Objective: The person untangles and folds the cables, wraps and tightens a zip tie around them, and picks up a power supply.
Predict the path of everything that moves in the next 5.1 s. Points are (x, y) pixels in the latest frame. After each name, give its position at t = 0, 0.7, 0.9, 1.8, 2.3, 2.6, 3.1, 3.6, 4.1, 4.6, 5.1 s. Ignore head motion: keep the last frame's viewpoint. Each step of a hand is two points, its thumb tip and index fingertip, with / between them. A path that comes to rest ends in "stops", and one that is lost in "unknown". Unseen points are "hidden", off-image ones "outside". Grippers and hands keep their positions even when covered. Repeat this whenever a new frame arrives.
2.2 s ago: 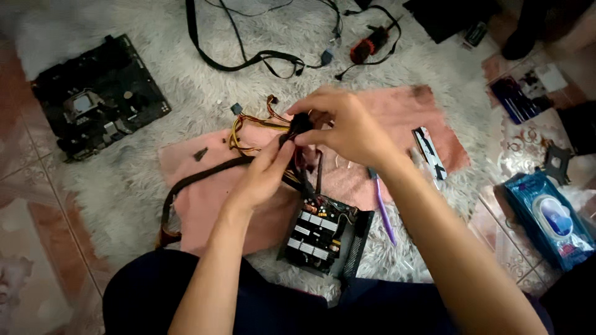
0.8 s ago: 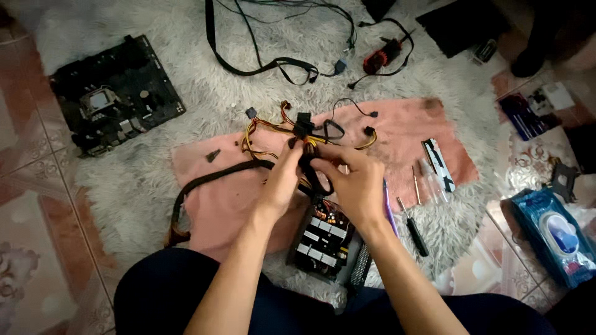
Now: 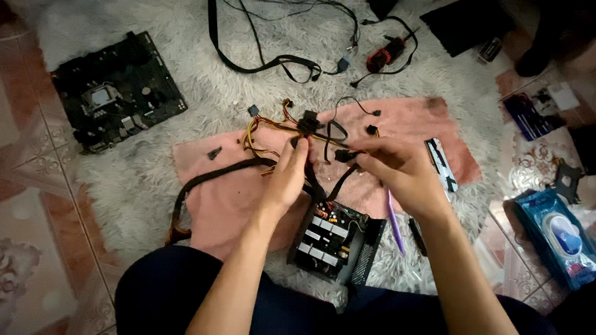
folded power cable bundle: (305, 145) (305, 143) (305, 144) (297, 144) (293, 143) (290, 144) (303, 144) (313, 148) (323, 151) stops
left hand: (302, 141)/(311, 140) (306, 140)/(305, 136) (305, 140)/(314, 132) (296, 137)/(306, 146) (292, 138)/(303, 142) (289, 139)/(299, 143) (303, 139)/(318, 147) (311, 135)/(318, 134) (319, 146)/(324, 152) (313, 141)/(323, 136) (314, 137)/(318, 135)
right hand: (356, 159)/(352, 141) (332, 164)/(338, 143) (337, 166)/(355, 148) (341, 199)/(340, 170) (332, 214)/(325, 208) (348, 204)/(337, 198) (345, 192)/(355, 187) (316, 166)/(332, 140) (327, 156)/(348, 127) (332, 156)/(342, 137) (335, 155)/(337, 144)

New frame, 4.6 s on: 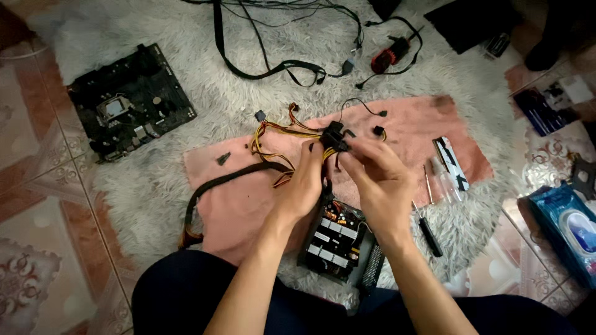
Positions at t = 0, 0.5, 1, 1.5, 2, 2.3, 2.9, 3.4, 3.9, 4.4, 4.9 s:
folded power cable bundle: (329, 151) (327, 150) (337, 152) (343, 153) (335, 152) (332, 152) (345, 160) (341, 160) (343, 155) (354, 160) (349, 163)
left hand: (320, 144)/(330, 139) (320, 140)/(325, 138) (336, 166)/(335, 144) (350, 164)/(341, 150) (344, 163)/(336, 154) (339, 165)/(331, 149) (351, 174)/(341, 158) (345, 172)/(339, 160) (349, 173)/(338, 151) (338, 181)/(327, 135) (335, 179)/(336, 174)
right hand: (339, 158)/(348, 139) (342, 157)/(343, 147) (357, 147)/(356, 135) (363, 149)/(366, 138) (355, 152)/(357, 122) (343, 157)/(344, 139) (343, 171)/(352, 136) (335, 165)/(345, 132) (331, 168)/(338, 177) (345, 162)/(349, 188) (340, 170)/(339, 169)

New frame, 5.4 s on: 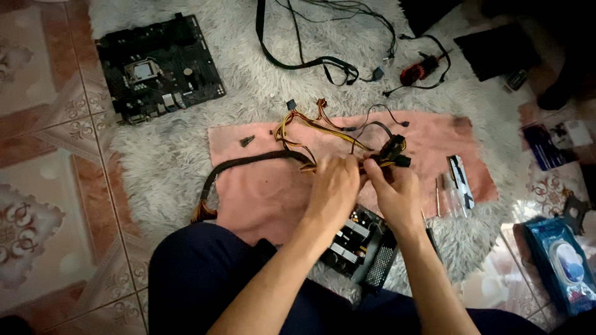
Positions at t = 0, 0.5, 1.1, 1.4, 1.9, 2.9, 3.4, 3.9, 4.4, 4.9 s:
folded power cable bundle: (377, 160) (382, 172) (379, 168) (382, 160) (376, 163) (324, 141) (350, 137) (375, 152) (379, 150) (372, 147)
white zip tie: hidden hidden hidden hidden hidden (385, 170) (393, 165) (388, 163) (382, 161) (375, 159)
left hand: (351, 172)/(354, 171) (309, 172)/(314, 172) (370, 157)/(369, 150) (357, 168)/(359, 134) (371, 177)/(375, 143) (337, 149)/(341, 154) (362, 148)/(360, 151) (381, 161)/(365, 125) (380, 166)/(366, 130) (376, 159)/(365, 150)
right hand: (368, 158)/(367, 179) (380, 168)/(370, 175) (377, 164)/(373, 190) (372, 163)/(370, 184) (367, 164)/(375, 187) (393, 176)/(392, 167) (391, 163)/(392, 160) (375, 159)/(372, 160) (379, 155)/(374, 159) (390, 169)/(382, 156)

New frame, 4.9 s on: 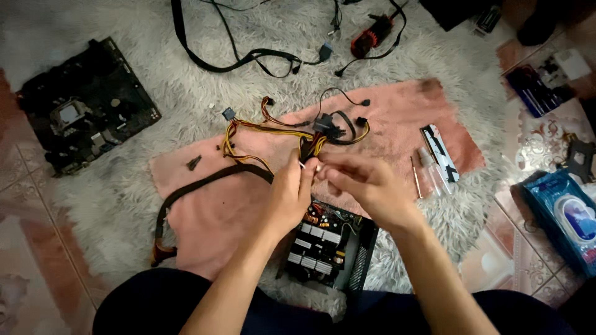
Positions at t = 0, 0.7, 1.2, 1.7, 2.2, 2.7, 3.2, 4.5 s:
white zip tie: (310, 167) (303, 160) stops
left hand: (316, 164)/(308, 153) (306, 168)/(303, 152) (305, 152)/(302, 140) (302, 150)/(310, 148) (301, 150)/(308, 147) (298, 154)/(306, 151) (288, 156)/(289, 146) (315, 168)/(303, 137)
right hand: (328, 176)/(319, 161) (306, 161)/(307, 155) (312, 163)/(305, 155) (307, 159)/(311, 154) (305, 158)/(307, 154) (307, 160)/(304, 159) (304, 163)/(302, 158) (310, 163)/(312, 161)

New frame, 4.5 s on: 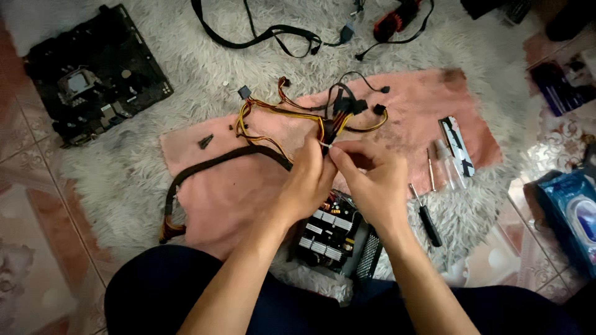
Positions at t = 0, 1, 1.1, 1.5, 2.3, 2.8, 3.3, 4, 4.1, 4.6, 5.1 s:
folded power cable bundle: (332, 131) (345, 142) (350, 146) (356, 151) (362, 151) (317, 135) (332, 136) (340, 138) (342, 137) (351, 142) (332, 135)
white zip tie: (326, 145) (339, 156) (341, 159) (344, 162) (348, 162) (310, 141) (325, 141) (339, 140) (342, 140) (354, 144) (337, 142)
left hand: (336, 153)/(325, 121) (340, 162)/(341, 135) (338, 167)/(342, 135) (343, 175)/(340, 154) (348, 181)/(346, 167) (312, 149)/(318, 133) (322, 145)/(333, 133) (325, 154)/(337, 136) (332, 158)/(342, 136) (341, 196)/(338, 150) (306, 171)/(310, 163)
right hand: (334, 148)/(336, 146) (337, 160)/(340, 167) (345, 164)/(342, 171) (351, 169)/(347, 177) (353, 170)/(349, 185) (362, 183)/(360, 199) (346, 142)/(342, 135) (350, 125)/(355, 137) (355, 125)/(360, 137) (365, 126)/(363, 136) (334, 130)/(345, 133)

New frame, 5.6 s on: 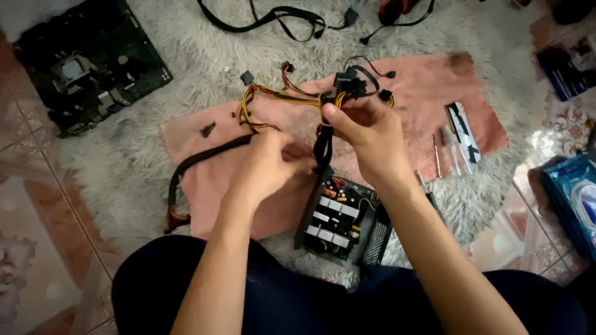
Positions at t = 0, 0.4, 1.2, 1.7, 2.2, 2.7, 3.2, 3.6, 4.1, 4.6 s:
open black power supply: (343, 220) (343, 220) (343, 220) (338, 220) (381, 211) (363, 214) (363, 225) (356, 233) stops
folded power cable bundle: (329, 115) (298, 127) (244, 155) (256, 154) (263, 173) (261, 207) (248, 233) (247, 215) (251, 263) outside
white zip tie: (327, 125) (298, 132) (267, 147) (251, 155) (254, 167) (255, 200) (251, 205) (248, 210) hidden hidden
loose yellow and black cables: (290, 99) (290, 99) (290, 99) (290, 99) (290, 99) (290, 99) (290, 99) (291, 123) (332, 107) (328, 139)
left hand: (318, 170)/(314, 156) (308, 163)/(283, 129) (228, 138)/(248, 145) (294, 131)/(285, 164) (330, 162)/(342, 182) (336, 201)/(323, 183) (280, 206)/(281, 195) (300, 206)/(286, 192) (271, 225)/(253, 218) (336, 209)/(347, 201)
right hand: (323, 104)/(340, 109) (307, 141)/(308, 102) (287, 176)/(276, 153) (356, 192)/(372, 171) (436, 236)/(459, 190) (414, 256)/(437, 217) (389, 281)/(435, 253) (274, 202)/(286, 192) (343, 175)/(313, 133) (363, 305)/(346, 271)

